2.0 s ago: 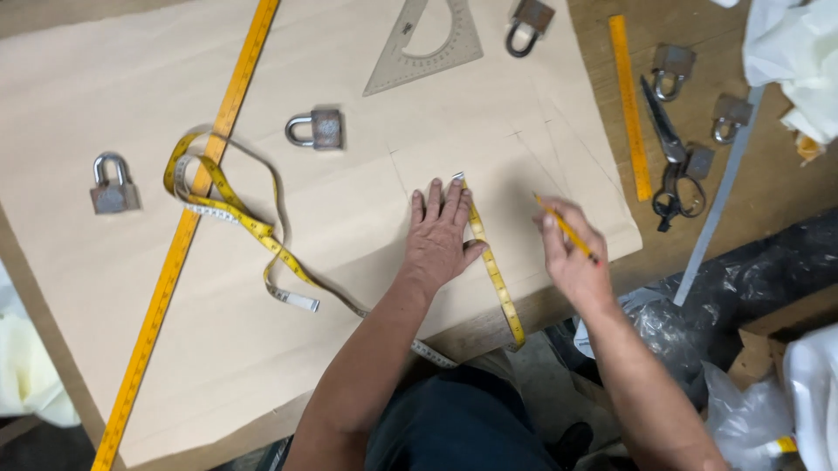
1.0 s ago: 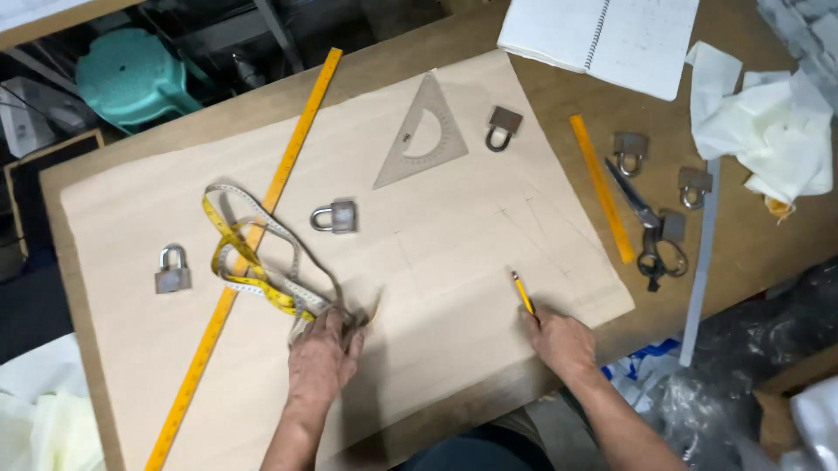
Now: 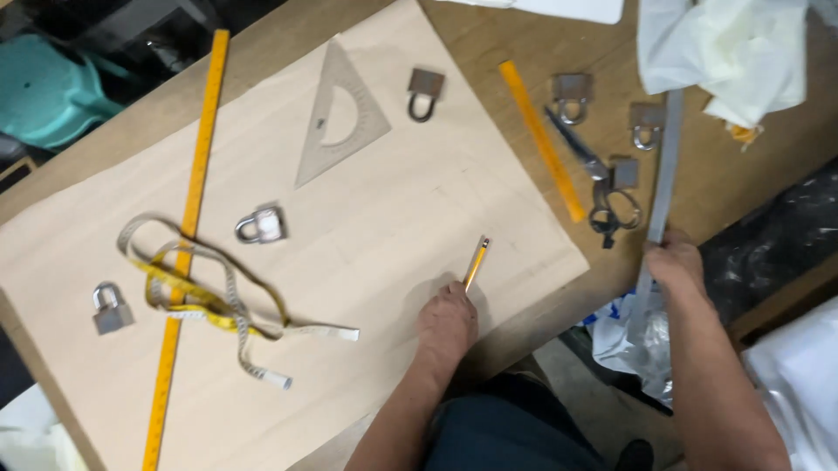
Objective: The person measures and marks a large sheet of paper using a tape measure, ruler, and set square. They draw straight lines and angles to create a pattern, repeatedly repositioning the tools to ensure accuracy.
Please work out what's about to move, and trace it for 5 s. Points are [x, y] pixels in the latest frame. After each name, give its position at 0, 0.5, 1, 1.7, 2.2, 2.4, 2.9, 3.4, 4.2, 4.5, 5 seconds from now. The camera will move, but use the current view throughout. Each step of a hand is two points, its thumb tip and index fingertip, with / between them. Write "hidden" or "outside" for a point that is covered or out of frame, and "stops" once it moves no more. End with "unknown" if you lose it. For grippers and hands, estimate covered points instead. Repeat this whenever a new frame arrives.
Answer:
yellow pencil: [474, 267] [268, 309] [244, 336] [289, 314] [262, 328] [282, 312] [344, 243] [396, 197] [312, 364] [317, 412] [250, 458]
curved metal ruler: [659, 216] [488, 251] [381, 270] [393, 241] [397, 241] [395, 241] [392, 240] [405, 236] [375, 290] [351, 282] [232, 332]
white strip of fabric: [665, 46] [513, 85] [427, 87] stops
left hand: [461, 302]/[455, 297] [274, 346]/[269, 329] [245, 367]/[238, 360] [286, 345]/[293, 329] [293, 309]/[302, 300] [295, 296]/[311, 285] [352, 236]/[364, 229] [411, 189]/[418, 184] [312, 364]/[299, 345] [315, 416]/[313, 408] [266, 449]/[259, 438]
right hand: [654, 244]/[656, 236] [550, 302]/[538, 278] [477, 245]/[423, 224] [393, 246]/[443, 197] [393, 243]/[445, 194] [393, 245]/[443, 198] [391, 243]/[441, 197] [400, 245]/[444, 196] [378, 288]/[424, 247] [347, 365]/[359, 317] [325, 409]/[325, 385]

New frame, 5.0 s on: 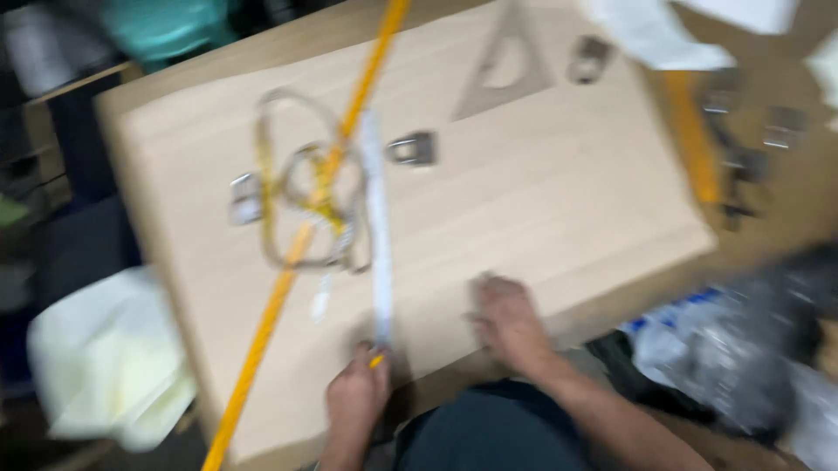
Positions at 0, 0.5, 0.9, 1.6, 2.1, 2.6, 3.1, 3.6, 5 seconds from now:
yellow pencil: [375, 362] [568, 230] [706, 143] [621, 267] [593, 150] [524, 153] [521, 154] [529, 154] [543, 152]
curved metal ruler: [380, 235] [440, 230] stops
short orange ruler: [691, 135] [691, 135] [696, 118] [573, 257] [534, 224] [517, 203] [515, 202] [514, 202] [524, 201]
left hand: [384, 359]/[377, 349] [498, 317]/[479, 278] [520, 300]/[495, 278] [591, 267]/[577, 262] [549, 236]/[513, 220] [532, 204]/[486, 181] [530, 204]/[485, 179] [530, 206]/[484, 180] [543, 202]/[494, 185]
right hand: [473, 320]/[475, 297] [584, 260]/[578, 238] [700, 162]/[719, 165] [629, 287]/[623, 286] [577, 158]/[560, 164] [518, 158]/[502, 157] [513, 160]/[496, 158] [521, 160]/[507, 163] [535, 161]/[523, 168]

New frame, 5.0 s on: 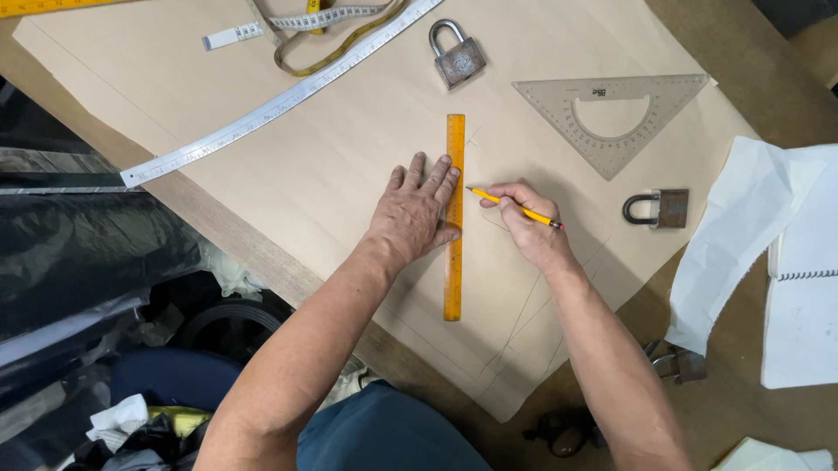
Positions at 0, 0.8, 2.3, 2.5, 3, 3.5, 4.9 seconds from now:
yellow pencil: [515, 207] [514, 213] [539, 216] [534, 222] [604, 229] [445, 327] [502, 280]
short orange ruler: [454, 217] [466, 227] [481, 230] [485, 229] [475, 242] [420, 279] [443, 260]
left hand: [458, 235]/[454, 172] [474, 245]/[453, 187] [501, 243]/[450, 199] [501, 242]/[450, 200] [484, 257]/[434, 214] [414, 307]/[399, 258] [432, 295]/[464, 246]
right hand: [500, 203]/[487, 194] [498, 208]/[485, 202] [520, 214]/[505, 214] [517, 217]/[502, 217] [583, 227]/[571, 210] [437, 330]/[436, 303] [504, 265]/[504, 244]

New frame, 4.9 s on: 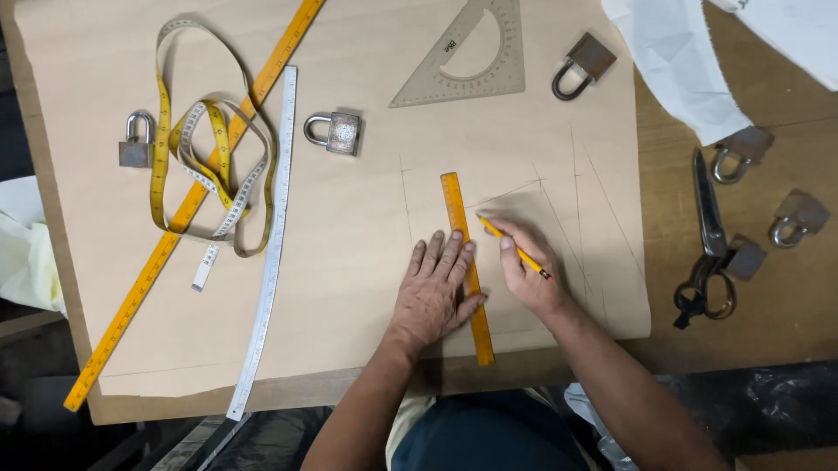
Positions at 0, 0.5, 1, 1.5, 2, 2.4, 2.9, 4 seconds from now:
yellow pencil: [513, 246] [505, 224] [504, 221] [503, 219] [500, 224] [554, 298] [508, 268] [463, 152]
short orange ruler: [467, 268] [467, 270] [466, 270] [465, 270] [466, 270] [469, 270] [422, 250] [398, 159]
left hand: [486, 300]/[471, 244] [483, 302]/[472, 245] [482, 301]/[471, 245] [483, 301]/[471, 245] [483, 301]/[471, 246] [485, 298]/[474, 243] [382, 303]/[378, 297] [325, 404]/[300, 381]
right hand: [503, 235]/[488, 220] [494, 214]/[482, 201] [494, 210]/[481, 200] [493, 210]/[480, 200] [487, 215]/[477, 202] [543, 289]/[534, 270] [508, 289]/[527, 309] [385, 213]/[377, 173]

